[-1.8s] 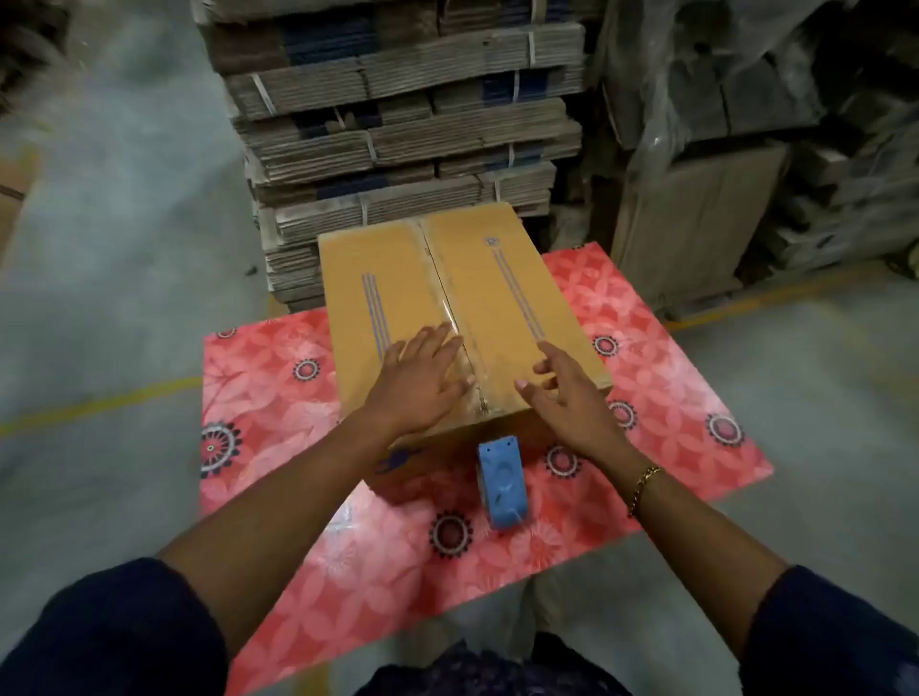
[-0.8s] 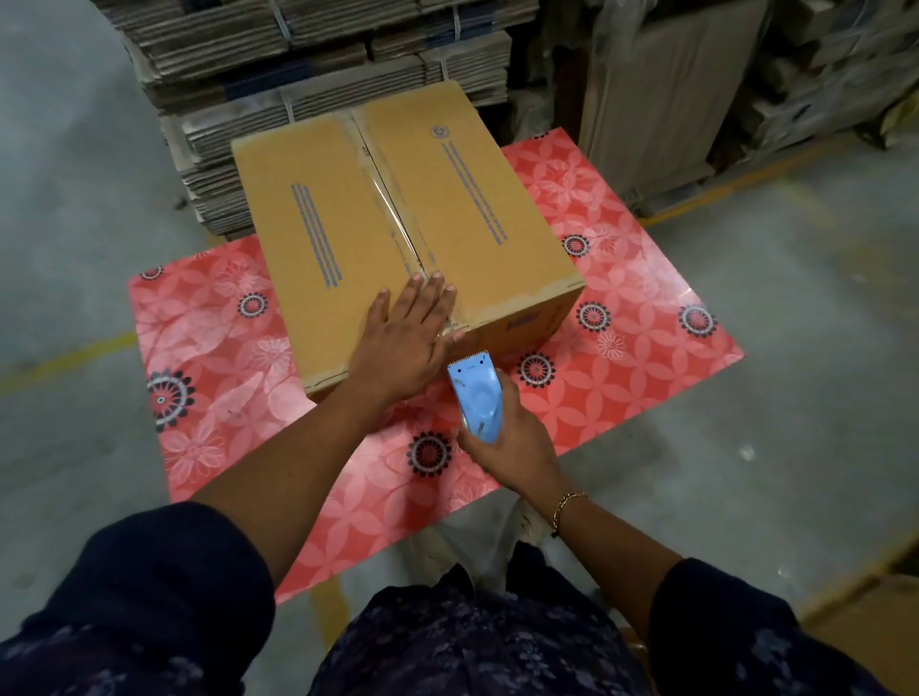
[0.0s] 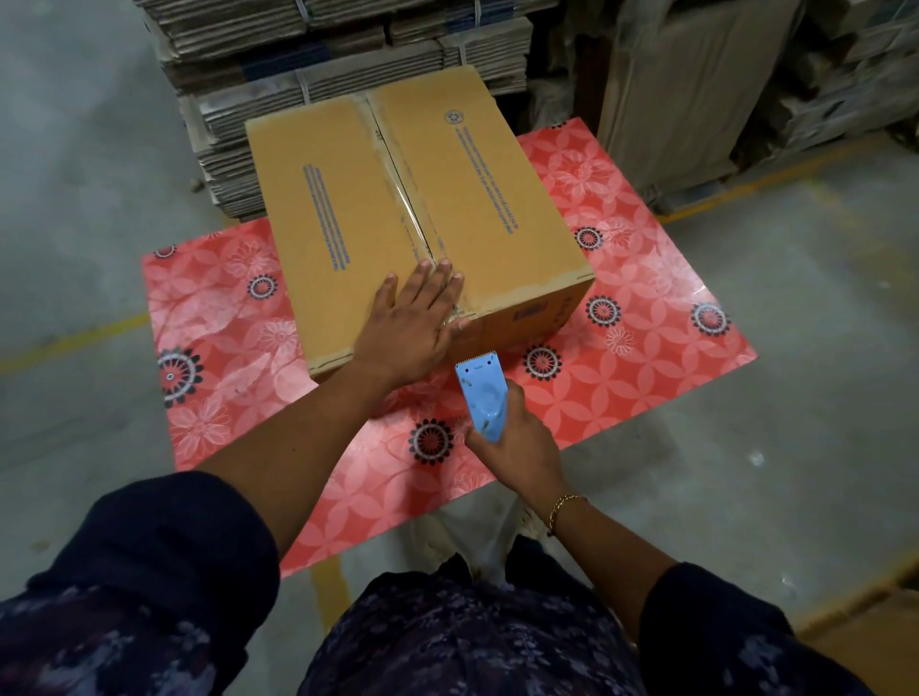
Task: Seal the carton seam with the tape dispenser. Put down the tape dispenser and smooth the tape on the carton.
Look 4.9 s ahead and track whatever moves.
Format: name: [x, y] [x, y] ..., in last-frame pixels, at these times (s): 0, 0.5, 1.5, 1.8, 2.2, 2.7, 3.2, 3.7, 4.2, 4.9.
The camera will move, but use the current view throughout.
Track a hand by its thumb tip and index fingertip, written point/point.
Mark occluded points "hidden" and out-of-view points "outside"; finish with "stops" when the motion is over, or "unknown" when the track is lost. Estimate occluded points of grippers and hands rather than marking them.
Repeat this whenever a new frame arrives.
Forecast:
blue tape dispenser with tape roll: [487, 400] [486, 400] [488, 399] [487, 399] [490, 393] [536, 497] [504, 419] [511, 420] [512, 408] [512, 408]
left hand: [461, 317]/[455, 273] [466, 323]/[453, 274] [465, 338]/[454, 276] [463, 334]/[452, 277] [464, 338]/[453, 280] [462, 336]/[453, 279] [462, 324]/[454, 264] [468, 325]/[455, 267] [465, 325]/[455, 266] [445, 333]/[436, 350]
right hand: [465, 431]/[499, 383] [473, 431]/[505, 384] [471, 429]/[505, 395] [470, 422]/[506, 398] [467, 410]/[498, 395] [506, 498]/[533, 495] [503, 399]/[498, 409] [520, 405]/[537, 430] [489, 323]/[486, 335] [484, 332]/[484, 335]

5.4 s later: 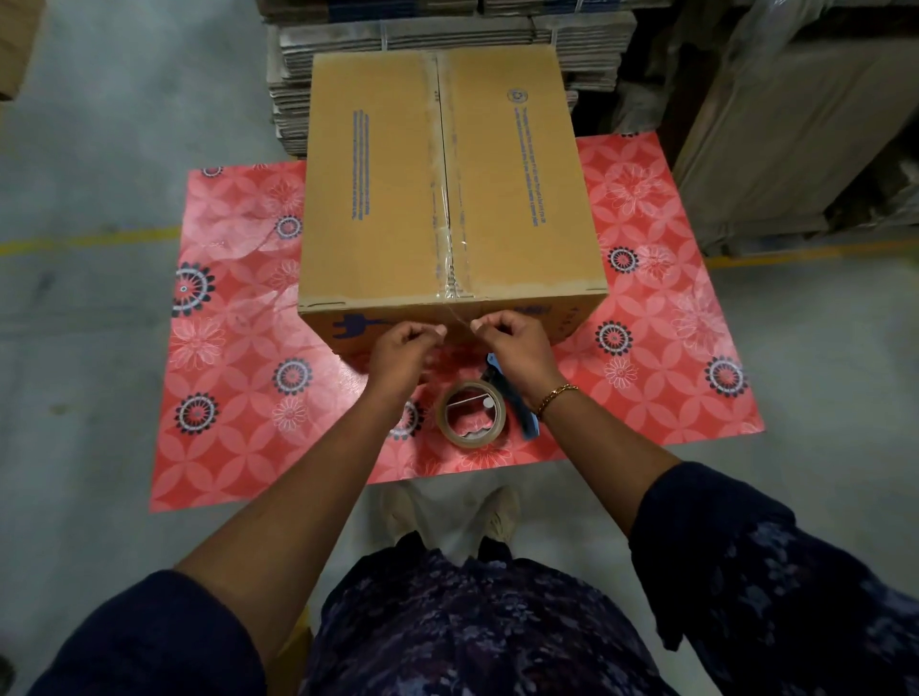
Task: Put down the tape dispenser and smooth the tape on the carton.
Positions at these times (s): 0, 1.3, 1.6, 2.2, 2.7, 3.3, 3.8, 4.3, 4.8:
left hand: [442, 331]/[441, 338] [441, 310]/[440, 346] [421, 326]/[404, 356] [448, 301]/[441, 258] [431, 312]/[438, 258] [436, 312]/[439, 259] [429, 310]/[440, 259] [439, 356]/[433, 317] [449, 408]/[446, 405]
right hand: [477, 324]/[474, 329] [464, 312]/[476, 268] [459, 300]/[465, 270] [465, 307]/[468, 273] [473, 315]/[471, 273] [470, 314]/[474, 273] [487, 308]/[472, 274] [509, 355]/[510, 355] [520, 404]/[524, 407]

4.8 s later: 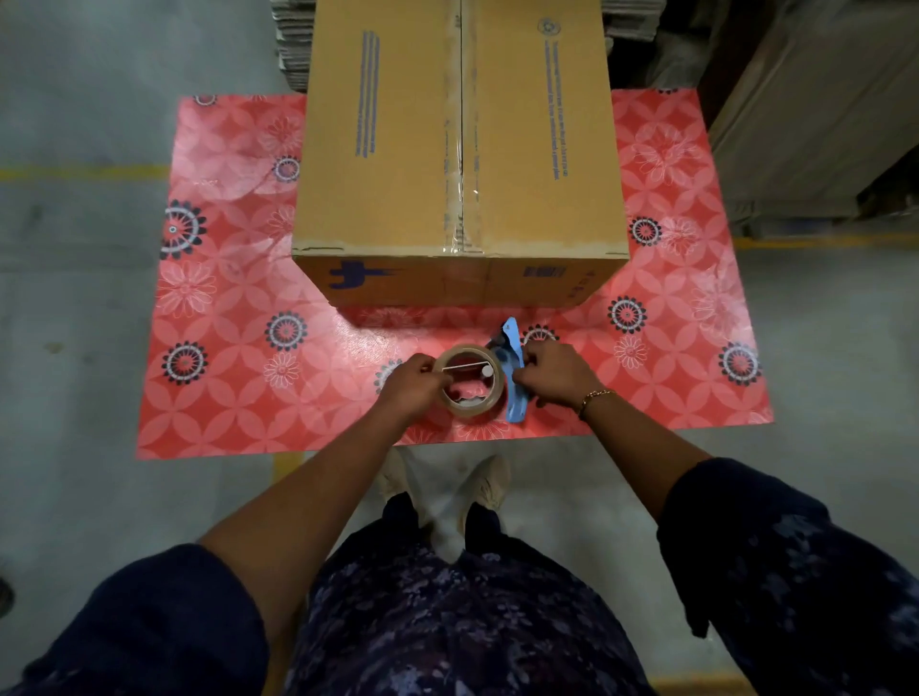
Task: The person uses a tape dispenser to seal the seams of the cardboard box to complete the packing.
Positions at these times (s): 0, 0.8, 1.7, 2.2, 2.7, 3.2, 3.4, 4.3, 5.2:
blue tape dispenser with tape roll: [482, 377] [460, 375] [449, 383] [443, 377] [441, 375] [444, 370] [446, 370] [445, 358] [452, 361]
left hand: [449, 376]/[445, 373] [421, 391]/[435, 327] [422, 436]/[399, 416] [451, 413]/[393, 390] [444, 405]/[390, 379] [448, 400]/[394, 364] [447, 398]/[394, 365] [449, 430]/[434, 386] [479, 414]/[440, 390]
right hand: [524, 377]/[527, 381] [526, 404]/[522, 406] [494, 379]/[504, 388] [495, 395]/[495, 395] [484, 390]/[491, 402] [489, 393]/[490, 400] [492, 394]/[493, 401] [487, 387]/[487, 394] [504, 402]/[501, 409]

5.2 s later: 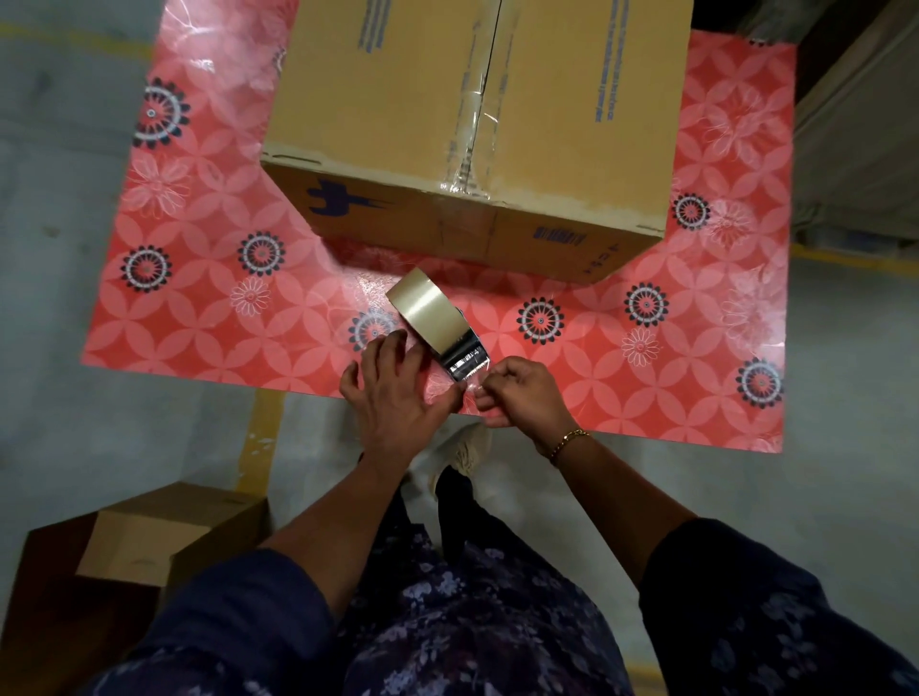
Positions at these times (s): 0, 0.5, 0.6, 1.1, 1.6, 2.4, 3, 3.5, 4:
left hand: [457, 385]/[420, 350] [461, 385]/[424, 356] [460, 384]/[424, 354] [443, 390]/[415, 352] [472, 410]/[475, 408] [474, 398]/[473, 394] [482, 397]/[476, 396] [485, 395]/[476, 393] [484, 390]/[443, 390]
right hand: [486, 377]/[482, 384] [496, 394]/[496, 404] [499, 400]/[498, 411] [498, 412]/[493, 417] [502, 401]/[492, 413] [499, 393]/[500, 389] [494, 386]/[500, 391] stops

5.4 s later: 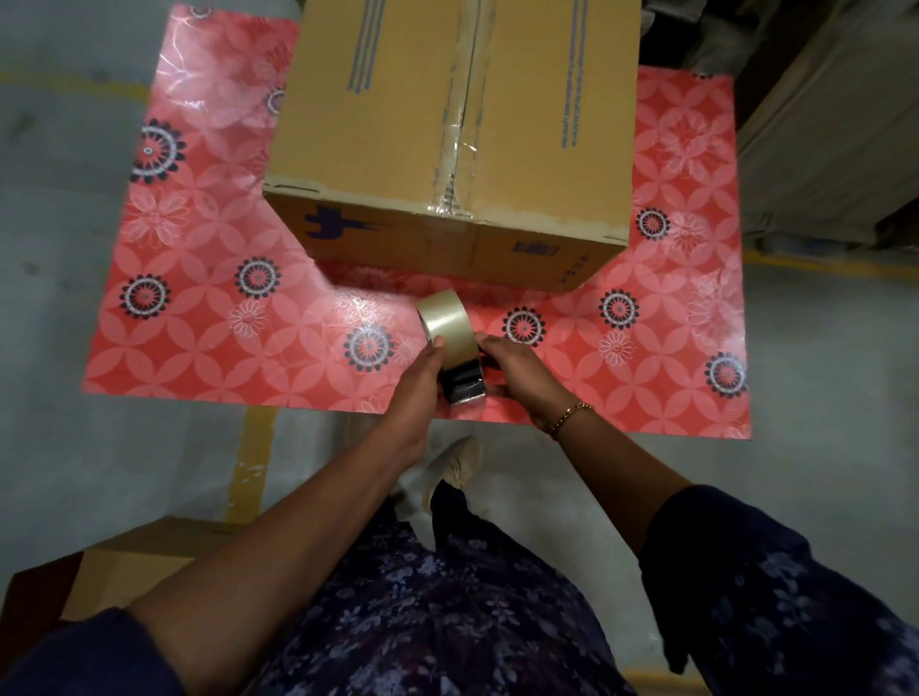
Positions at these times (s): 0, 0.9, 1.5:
blue tape dispenser with tape roll: [452, 344] [695, 300] [697, 270]
left hand: [442, 342]/[468, 345] [691, 285]/[690, 308] [693, 264]/[690, 275]
right hand: [477, 342]/[459, 352] [726, 308]/[700, 300] [725, 279]/[701, 280]

